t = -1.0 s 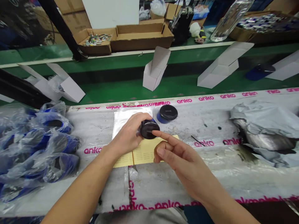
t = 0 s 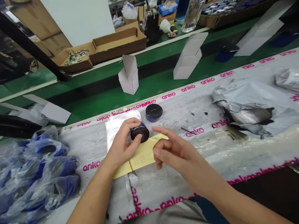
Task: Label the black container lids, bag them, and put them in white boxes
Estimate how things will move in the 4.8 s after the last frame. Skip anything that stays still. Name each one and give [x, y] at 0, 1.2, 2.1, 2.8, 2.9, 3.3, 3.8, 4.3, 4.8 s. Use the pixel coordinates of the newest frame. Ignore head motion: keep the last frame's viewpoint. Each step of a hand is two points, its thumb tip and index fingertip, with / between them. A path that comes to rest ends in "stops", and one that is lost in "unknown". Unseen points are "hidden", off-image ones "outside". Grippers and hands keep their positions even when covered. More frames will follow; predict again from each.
blue container lid with black top: [140, 133] [151, 117] [176, 108] stops
clear plastic bag: hidden hidden [91, 141] hidden hidden hidden [158, 122] [154, 108] [149, 115]
left hand: [139, 135]/[141, 125] [115, 120]/[114, 115] [109, 126]/[108, 124] [113, 124]/[114, 126] [108, 115]/[109, 110] [138, 97]/[134, 99] [144, 107]/[143, 111] [140, 109]/[143, 107] [150, 122]/[147, 99]
right hand: [153, 147]/[149, 131] [151, 128]/[146, 109] [116, 125]/[115, 130] [135, 90]/[137, 92] [136, 95]/[138, 92] [147, 87]/[152, 88] [167, 109]/[162, 104] [167, 111]/[161, 107] [156, 120]/[151, 109]

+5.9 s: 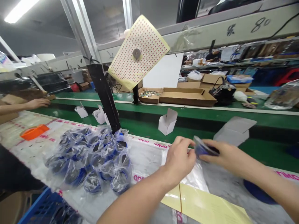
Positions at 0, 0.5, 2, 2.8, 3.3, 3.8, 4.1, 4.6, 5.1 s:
blue container lid with black top: [259, 191] [259, 191] [259, 191] [259, 191] [259, 191] [259, 191] [259, 191] [274, 180] [255, 184]
blue container lid with black top: [205, 149] [162, 117] [173, 120] stops
clear plastic bag: [203, 148] [160, 116] [171, 119] stops
clear plastic bag: hidden hidden hidden [231, 174] outside [296, 205] [282, 192] [291, 181] [254, 176]
left hand: [191, 151]/[196, 147] [181, 164]/[184, 160] [185, 156]/[190, 157] [200, 154]/[199, 148] [277, 157]/[258, 157] [253, 170]/[249, 173] [244, 169]/[252, 171] [271, 190]/[259, 164] [262, 183]/[236, 162]
right hand: [198, 150]/[195, 142] [163, 121]/[166, 115] [197, 163]/[193, 155] [242, 161]/[239, 161] outside outside [294, 198]/[288, 190] [285, 186]/[285, 170] [254, 168]/[246, 160]

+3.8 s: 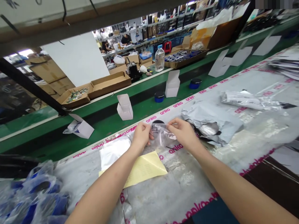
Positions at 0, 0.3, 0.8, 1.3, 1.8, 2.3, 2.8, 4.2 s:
blue container lid with black top: [158, 126] [158, 126] [155, 125] [149, 135] [144, 127] [124, 118] [109, 119] [101, 126]
blue container lid with black top: [159, 96] [159, 96] [159, 96] [159, 96] [159, 96] [159, 96] [159, 96] [144, 139]
clear plastic bag: [161, 135] [159, 130] [155, 124] [140, 134] [135, 132] [111, 123] [95, 123] [99, 125]
left hand: [150, 124]/[149, 128] [148, 126]/[150, 126] [157, 131]/[151, 118] [151, 132]/[143, 125] [136, 123]/[139, 123] [108, 125]/[108, 123] [112, 129]/[113, 127] [122, 133]/[121, 138]
right hand: [165, 125]/[168, 126] [167, 126]/[164, 124] [157, 127]/[157, 115] [145, 126]/[145, 121] [141, 133]/[141, 118] [126, 124]/[122, 115] [112, 121]/[114, 120] [149, 144]/[136, 139]

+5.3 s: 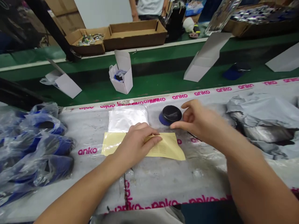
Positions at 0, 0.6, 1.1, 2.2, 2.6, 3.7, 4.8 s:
blue container lid with black top: [171, 116] [171, 116] [171, 116] [171, 116] [167, 116] [160, 132] [161, 132]
yellow label sheet: [145, 146] [142, 143] [138, 143] [140, 147] stops
left hand: [159, 137]/[160, 137] [155, 142]/[163, 139] [155, 140]/[161, 140] [156, 148]/[165, 145] [156, 133]/[156, 118] [159, 140]/[167, 122] [158, 140]/[166, 122]
right hand: [168, 124]/[181, 111] [167, 148]/[163, 143] [164, 146]/[159, 144] [174, 142]/[172, 139] [163, 123]/[174, 92] [166, 138]/[163, 140] [168, 138]/[164, 138]

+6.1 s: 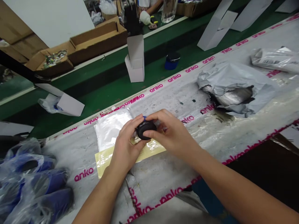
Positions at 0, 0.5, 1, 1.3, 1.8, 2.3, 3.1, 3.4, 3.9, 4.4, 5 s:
blue container lid with black top: [146, 129] [149, 109] [150, 106] [150, 106] [150, 106] [150, 106] [150, 106] [150, 106] [150, 106] [150, 106] [137, 105]
clear plastic bag: hidden hidden hidden [104, 134] [102, 131] [153, 152] [183, 166] [195, 134] [156, 100] [150, 101] [136, 106]
left hand: [148, 137]/[145, 118] [129, 129]/[127, 113] [108, 126]/[106, 120] [100, 125]/[101, 125] [114, 132]/[109, 121] [119, 116]/[120, 104] [149, 130]/[137, 138] [157, 108]/[148, 119] [138, 98]/[138, 102] [139, 115]/[144, 101] [132, 105]/[133, 105]
right hand: [148, 128]/[147, 123] [145, 116]/[144, 102] [117, 126]/[113, 123] [113, 126]/[109, 123] [110, 116]/[107, 117] [126, 112]/[131, 108] [166, 117]/[168, 124] [163, 110]/[165, 113] [159, 99]/[157, 102] [151, 114]/[145, 99] [137, 106]/[135, 103]

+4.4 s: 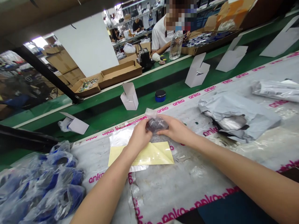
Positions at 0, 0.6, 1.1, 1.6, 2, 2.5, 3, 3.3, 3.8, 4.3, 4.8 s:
blue container lid with black top: [156, 125] [145, 123] [139, 122] [116, 103] [113, 105] [113, 107] stops
clear plastic bag: [155, 121] [144, 124] [134, 123] [112, 103] [111, 105] stops
yellow label sheet: [145, 154] [145, 154] [145, 154] [145, 154] [145, 154] [145, 154] [141, 156] [144, 158] [139, 157] stops
left hand: [147, 131]/[152, 120] [142, 123]/[143, 123] [129, 117]/[131, 117] [135, 129]/[136, 128] [135, 129]/[136, 128] [128, 134]/[129, 131] [138, 134]/[138, 132] [146, 147]/[153, 138] [152, 149]/[159, 141] [153, 149]/[154, 150] [153, 156]/[156, 150]
right hand: [157, 132]/[153, 119] [145, 124]/[144, 121] [140, 125]/[137, 116] [119, 104]/[121, 99] [122, 111]/[119, 106] [142, 138]/[144, 136] [148, 150]/[151, 147] [156, 158]/[154, 146] [153, 149]/[156, 146] [156, 150]/[157, 151] [158, 152]/[156, 154]

